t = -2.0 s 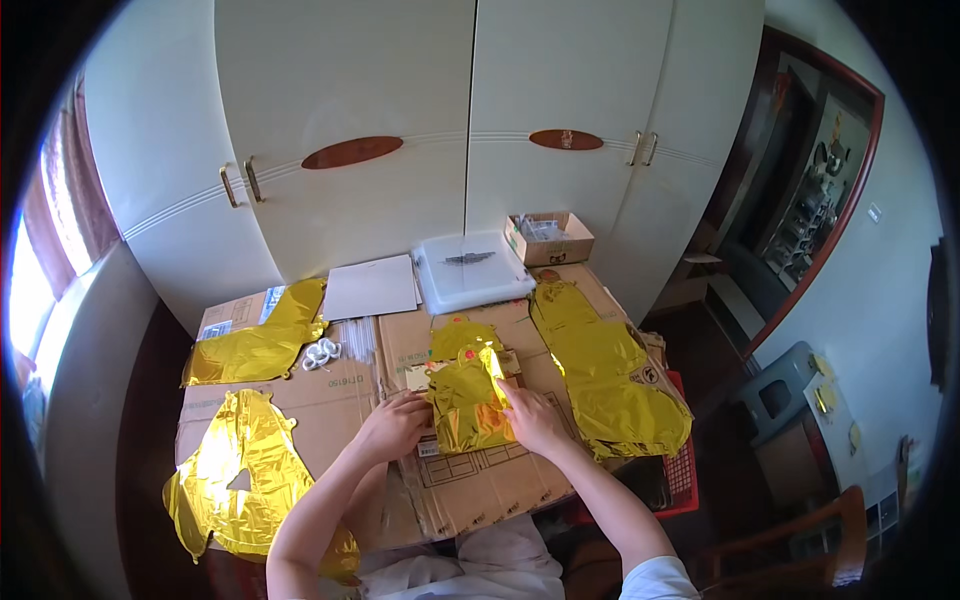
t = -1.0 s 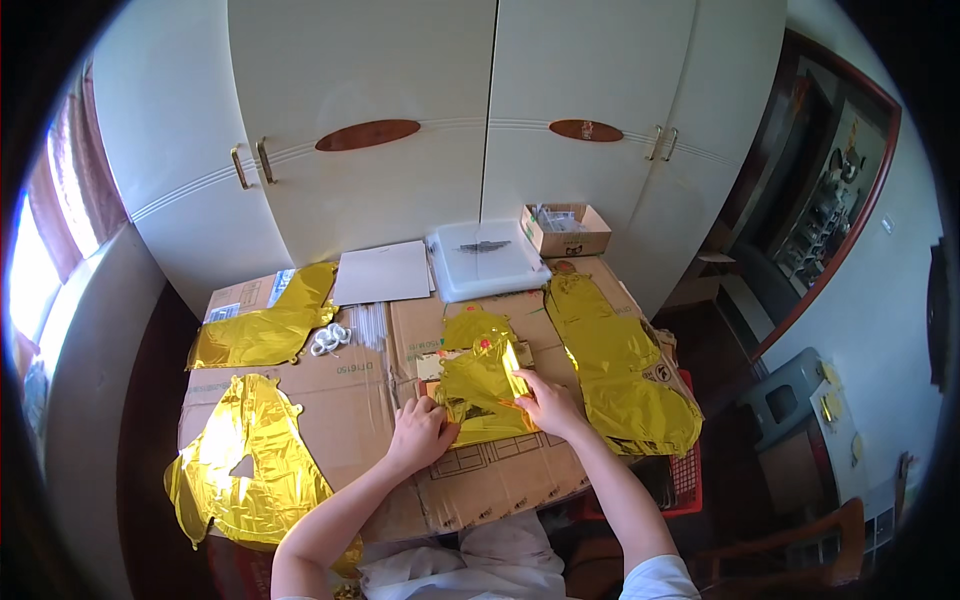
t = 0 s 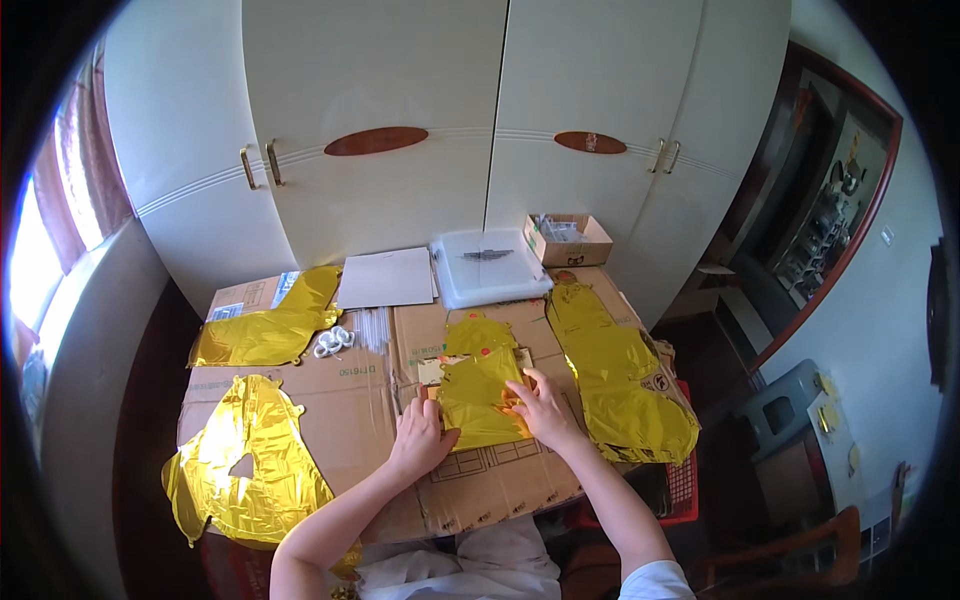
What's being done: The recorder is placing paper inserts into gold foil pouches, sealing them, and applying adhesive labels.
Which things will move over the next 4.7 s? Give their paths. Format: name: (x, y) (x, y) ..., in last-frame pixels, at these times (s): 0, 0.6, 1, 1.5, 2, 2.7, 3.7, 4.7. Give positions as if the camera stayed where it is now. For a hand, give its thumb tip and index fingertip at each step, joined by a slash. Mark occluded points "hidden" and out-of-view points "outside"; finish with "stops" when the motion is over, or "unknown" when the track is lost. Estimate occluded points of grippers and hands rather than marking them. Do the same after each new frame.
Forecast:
folded gold foil balloon with red dot: (482, 384) (480, 378) (482, 381) (482, 382) (480, 369) (481, 337) (483, 378) hidden
FALL printed paper insert card: (475, 391) (475, 391) (475, 391) (475, 391) (475, 391) (475, 391) (485, 393) (579, 283)
left hand: (452, 427)/(437, 418) (522, 484)/(519, 427) stops
right hand: (513, 406)/(511, 384) (514, 408)/(512, 391) (532, 414)/(529, 398) (531, 431)/(525, 408) (489, 417)/(475, 392) (447, 391)/(436, 351) (515, 339)/(528, 316) (643, 279)/(641, 276)

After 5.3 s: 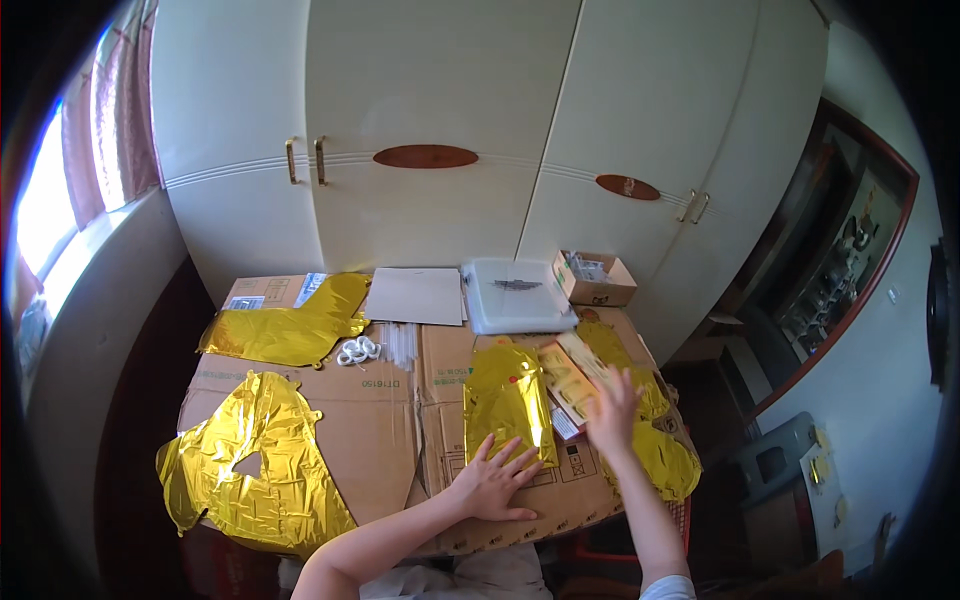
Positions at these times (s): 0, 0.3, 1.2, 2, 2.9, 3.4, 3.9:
folded gold foil balloon with red dot: (506, 405) (501, 400) (496, 407) (477, 410) (479, 421) stops
right hand: (597, 396)/(602, 382) (517, 431)/(515, 404) (546, 415)/(532, 402) (501, 423)/(504, 397) stops

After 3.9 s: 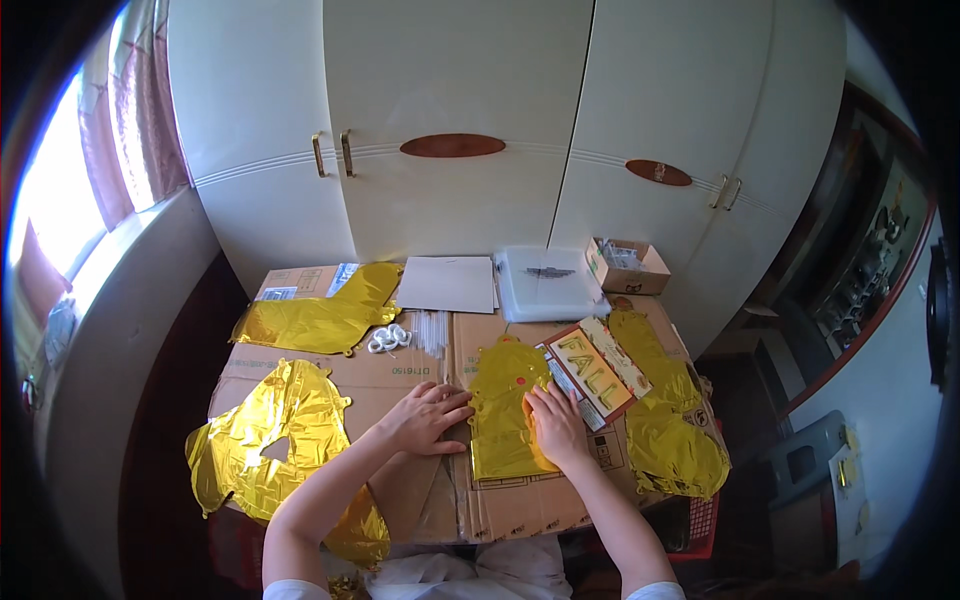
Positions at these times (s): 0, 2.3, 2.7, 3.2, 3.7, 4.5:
left hand: (464, 447)/(470, 407) (455, 486)/(474, 450) (455, 497)/(476, 470) (453, 494)/(473, 458) (460, 453)/(467, 417) (488, 456)/(491, 418)

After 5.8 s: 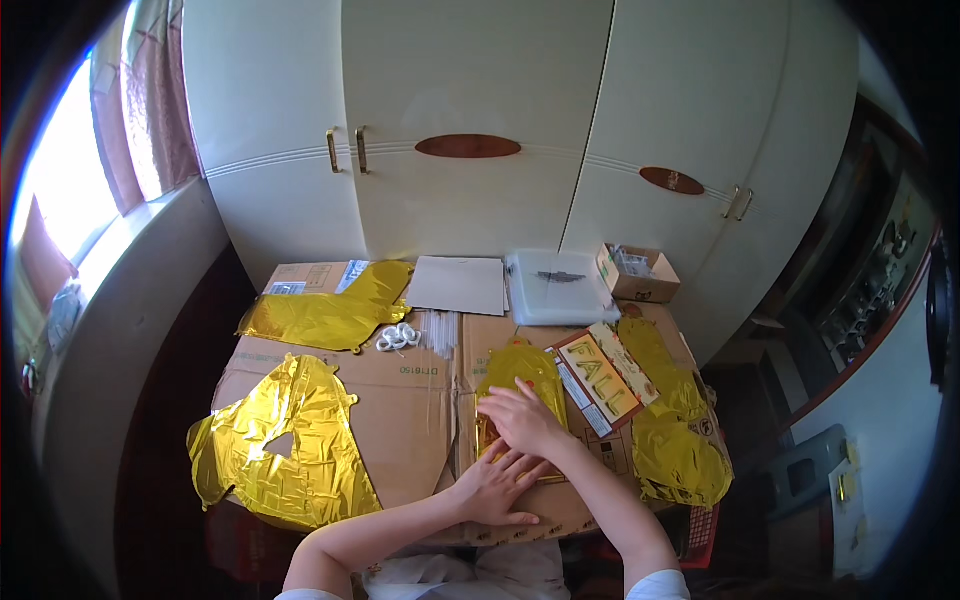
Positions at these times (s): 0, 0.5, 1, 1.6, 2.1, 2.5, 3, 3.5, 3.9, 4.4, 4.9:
folded gold foil balloon with red dot: (519, 375) (521, 412) (522, 408) (520, 413) (519, 421) (522, 416) (518, 417) (518, 417) (520, 417) stops
right hand: (489, 421)/(482, 412) (474, 402)/(483, 400) (472, 413)/(478, 388) (473, 433)/(474, 368) (467, 412)/(473, 350) (481, 401)/(489, 389) (476, 406)/(483, 402) (479, 404)/(485, 403) (480, 405)/(482, 402) (515, 392)/(522, 377) (553, 386)/(564, 371)

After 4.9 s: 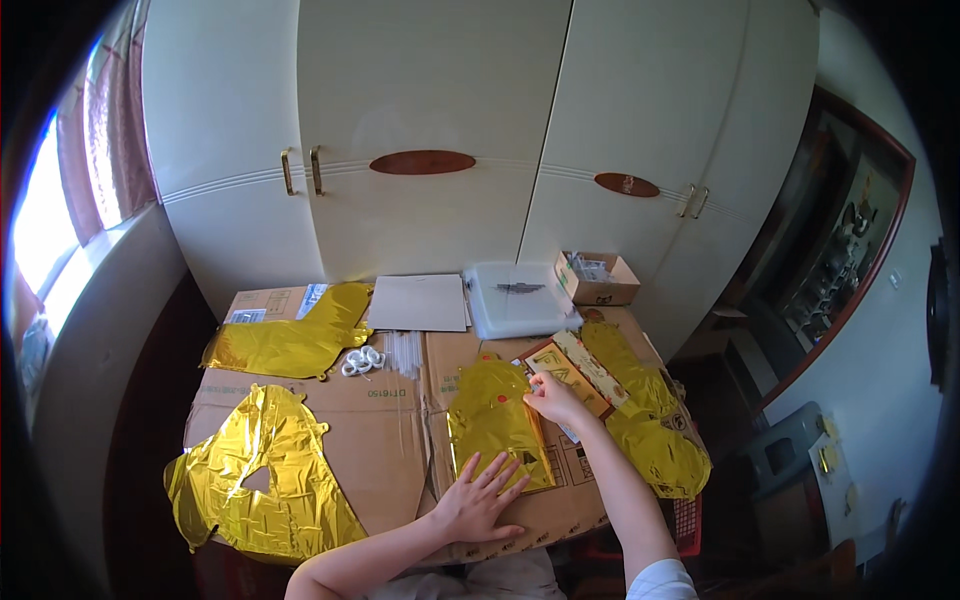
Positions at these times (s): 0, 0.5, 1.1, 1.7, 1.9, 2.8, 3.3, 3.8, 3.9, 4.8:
right hand: (525, 396)/(534, 381) (530, 421)/(540, 400) (529, 419)/(540, 396) (471, 407)/(473, 410) (475, 423)/(479, 421) (490, 431)/(487, 428) (483, 427)/(480, 418) (489, 441)/(474, 427) (489, 439)/(474, 421) (505, 445)/(508, 410)

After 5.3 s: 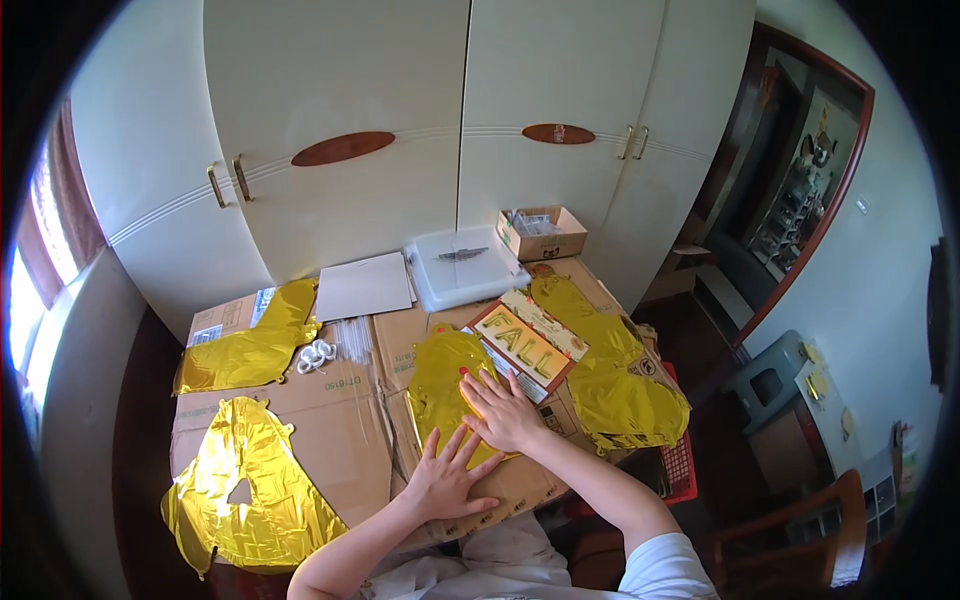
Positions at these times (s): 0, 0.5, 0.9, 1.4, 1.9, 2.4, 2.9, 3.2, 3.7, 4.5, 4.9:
FALL printed paper insert card: (526, 343) (526, 343) (526, 343) (526, 343) (526, 343) (526, 343) (528, 342) (516, 300) (449, 444) (468, 438) (465, 435)
right hand: (466, 417)/(466, 380) (494, 443)/(484, 397) (507, 456)/(493, 401) (515, 460)/(497, 396) (522, 409)/(530, 361) (529, 378)/(534, 337) (550, 342)/(567, 315) (566, 312)/(562, 302) (496, 478)/(473, 466) (472, 427)/(456, 412) (470, 423)/(455, 410)

